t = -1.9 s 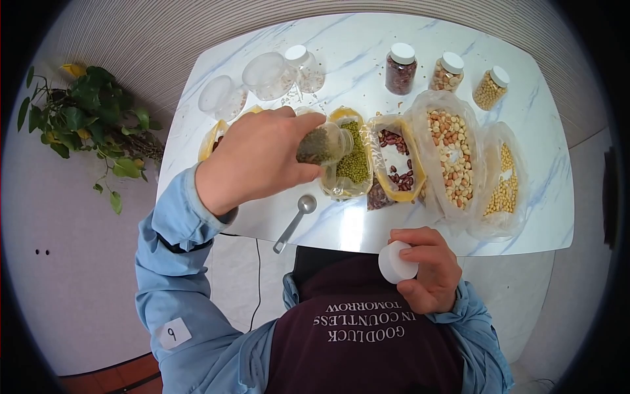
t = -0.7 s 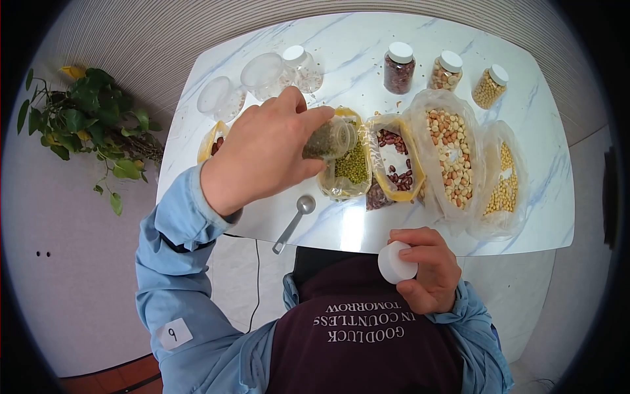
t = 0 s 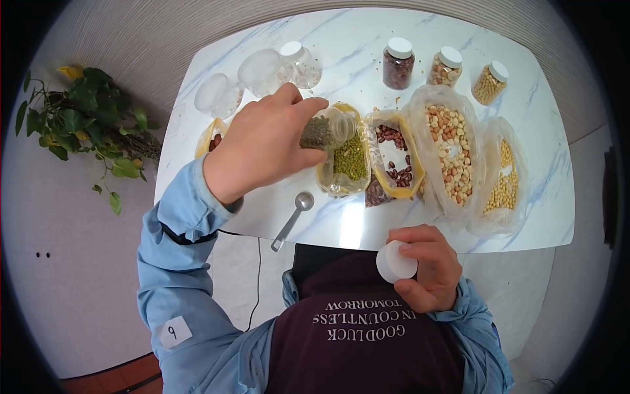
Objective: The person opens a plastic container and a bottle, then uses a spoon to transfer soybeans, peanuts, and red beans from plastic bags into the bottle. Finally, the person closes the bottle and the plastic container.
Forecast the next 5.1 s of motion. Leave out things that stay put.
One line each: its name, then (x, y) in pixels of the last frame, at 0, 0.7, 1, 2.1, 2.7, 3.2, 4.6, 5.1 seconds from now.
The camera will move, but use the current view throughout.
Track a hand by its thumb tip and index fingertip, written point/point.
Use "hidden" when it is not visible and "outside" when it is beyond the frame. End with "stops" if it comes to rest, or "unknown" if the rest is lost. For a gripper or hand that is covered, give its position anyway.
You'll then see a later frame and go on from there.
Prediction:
clear plastic mung bean bottle: (323, 130) (307, 139) (303, 144) (266, 167) (259, 169) (303, 148) (331, 141) (334, 145)
white screw cap: (397, 261) (474, 260) hidden hidden hidden (470, 241) (485, 264) (480, 266)
left hand: (311, 155)/(319, 106) (304, 165)/(298, 112) (304, 170)/(297, 114) (267, 198)/(257, 148) (266, 199)/(256, 145) (294, 170)/(293, 123) (312, 164)/(340, 126) (307, 170)/(342, 135)
right hand: (392, 283)/(401, 249) (451, 263)/(457, 252) (402, 170)/(398, 161) (347, 153)/(347, 153) (302, 103)/(303, 100) (446, 223)/(439, 211) (462, 259)/(465, 249) (457, 263)/(461, 253)

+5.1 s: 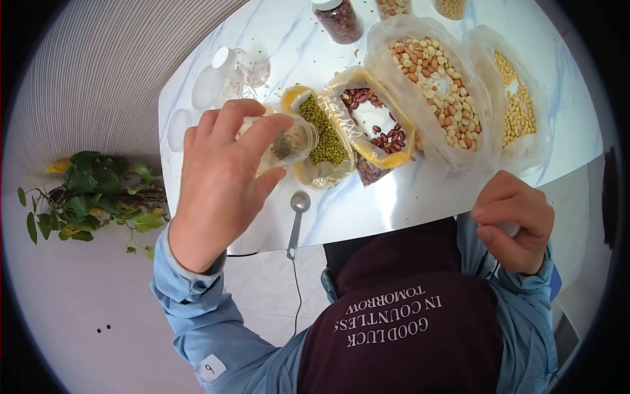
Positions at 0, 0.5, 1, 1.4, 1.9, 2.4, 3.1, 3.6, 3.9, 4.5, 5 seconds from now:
clear plastic mung bean bottle: (282, 140) (289, 139) (280, 133) (284, 135) (284, 140) (272, 147) (357, 281) (342, 324) (323, 341) (318, 312) (302, 267)
white screw cap: (507, 228) (502, 227) (499, 228) (496, 229) (488, 233) (484, 231) (384, 273) (356, 338) (317, 369) (335, 331) (320, 273)
left hand: (268, 177)/(281, 127) (266, 169)/(302, 130) (261, 170)/(290, 128) (260, 162)/(296, 126) (262, 169)/(293, 128) (276, 187)/(252, 124) (341, 308)/(346, 249) (304, 336)/(356, 300) (280, 338)/(345, 321) (312, 346)/(301, 297) (294, 283)/(266, 236)
right hand: (476, 229)/(477, 216) (470, 227)/(471, 215) (467, 229)/(467, 217) (464, 232)/(464, 220) (458, 236)/(458, 223) (470, 233)/(459, 223) (376, 298)/(361, 284) (354, 345)/(329, 356) (337, 373)/(292, 379) (339, 355)/(329, 302) (343, 316)/(360, 268)

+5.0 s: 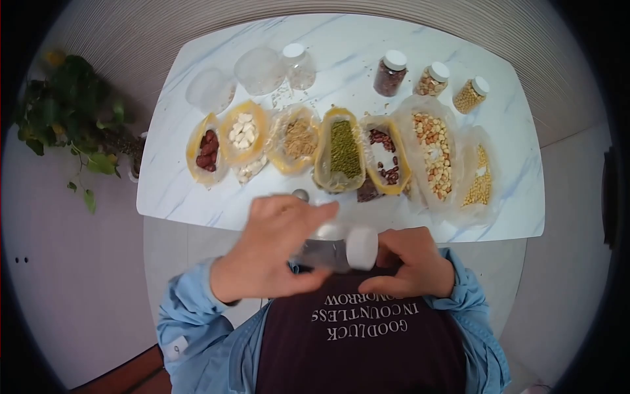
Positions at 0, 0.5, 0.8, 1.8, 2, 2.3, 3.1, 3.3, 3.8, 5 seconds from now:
clear plastic mung bean bottle: (325, 247) (345, 49) (348, 61) (341, 68) stops
white screw cap: (361, 247) (353, 31) (350, 46) (340, 49) stops
clear plastic red bean bottle: (390, 77) (390, 77) (390, 77) (385, 80) (384, 80) (384, 66) (372, 239) (368, 237) (379, 245) (339, 179)
white screw cap: (396, 59) (396, 59) (396, 59) (390, 64) (389, 64) (405, 56) (402, 235) (395, 230) (413, 226) (509, 206)
metal measuring spoon: (298, 198) (298, 198) (298, 198) (287, 218) (291, 215) (294, 209) (294, 198) (294, 198) (294, 198) hidden
left hand: (318, 259)/(331, 209) (353, 67)/(336, 28) (350, 71)/(339, 38) (277, 249)/(257, 242) (282, 237)/(268, 234) (285, 217)/(273, 216) (368, 263)/(372, 199) (367, 258)/(375, 199) (383, 266)/(400, 208) (356, 200)/(332, 156)
right hand: (357, 290)/(375, 254) (464, 241)/(477, 219) (461, 192)/(474, 161) (393, 76)/(382, 54) (389, 74)/(381, 56) (395, 70)/(395, 44) (377, 253)/(395, 211) (364, 244)/(387, 211) (394, 248)/(403, 206) (495, 232)/(520, 188)

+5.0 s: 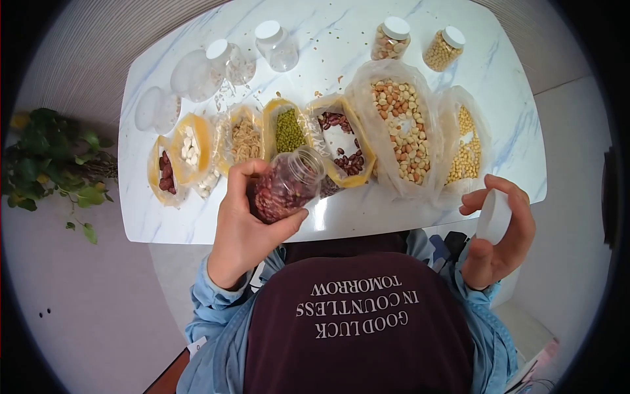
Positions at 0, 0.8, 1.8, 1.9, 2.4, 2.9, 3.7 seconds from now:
clear plastic red bean bottle: (285, 185) (289, 171) (295, 171) (293, 172) (294, 172) (293, 170) (297, 164)
white screw cap: (493, 217) (511, 202) (514, 205) (516, 207) (515, 208) (513, 207) (509, 206)
left hand: (302, 211)/(265, 168) (298, 198)/(270, 153) (302, 197)/(279, 148) (301, 198)/(277, 147) (304, 199)/(279, 143) (305, 196)/(277, 145) (308, 190)/(280, 145)
right hand: (471, 254)/(512, 187) (505, 236)/(525, 174) (506, 240)/(528, 179) (506, 242)/(532, 181) (505, 245)/(529, 181) (505, 246)/(526, 179) (493, 241)/(520, 180)

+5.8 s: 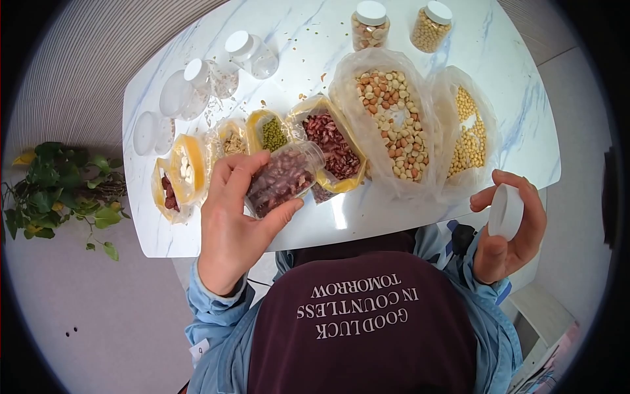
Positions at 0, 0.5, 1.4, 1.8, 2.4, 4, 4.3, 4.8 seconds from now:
clear plastic red bean bottle: (282, 177) (280, 173) (285, 166) (288, 173) (288, 171) (281, 159) (283, 158) (287, 161)
left hand: (294, 204)/(266, 156) (291, 196)/(264, 149) (296, 193)/(267, 138) (296, 201)/(269, 144) (295, 197)/(268, 139) (293, 193)/(262, 129) (292, 187)/(263, 125) (304, 193)/(266, 133)

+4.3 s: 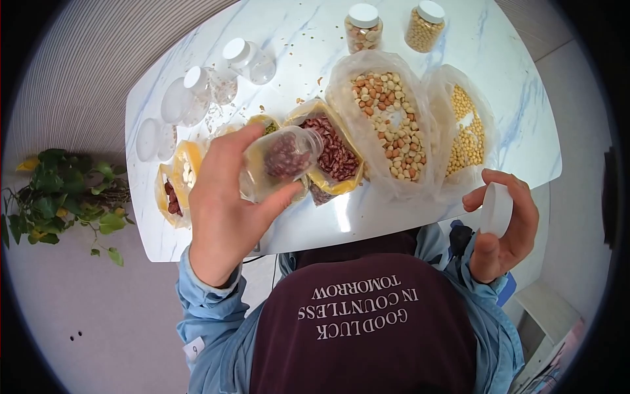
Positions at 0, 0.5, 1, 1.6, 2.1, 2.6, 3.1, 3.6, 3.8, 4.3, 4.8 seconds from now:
clear plastic red bean bottle: (279, 161) (283, 164) (288, 170) (294, 170) (291, 161) (298, 162) (303, 155) (309, 162) (298, 155) (334, 233) (329, 292)
white screw cap: (496, 210) (496, 210) (496, 210) (496, 212) (495, 213) (493, 215) (492, 215) (489, 216) (486, 217) (404, 239) (373, 313)
left hand: (289, 189)/(258, 130) (300, 195)/(262, 137) (303, 203)/(272, 143) (302, 202)/(299, 133) (300, 193)/(303, 139) (301, 195)/(308, 145) (302, 191)/(314, 135) (302, 196)/(314, 142) (300, 187)/(301, 130) (334, 277)/(297, 191) (302, 272)/(334, 261)

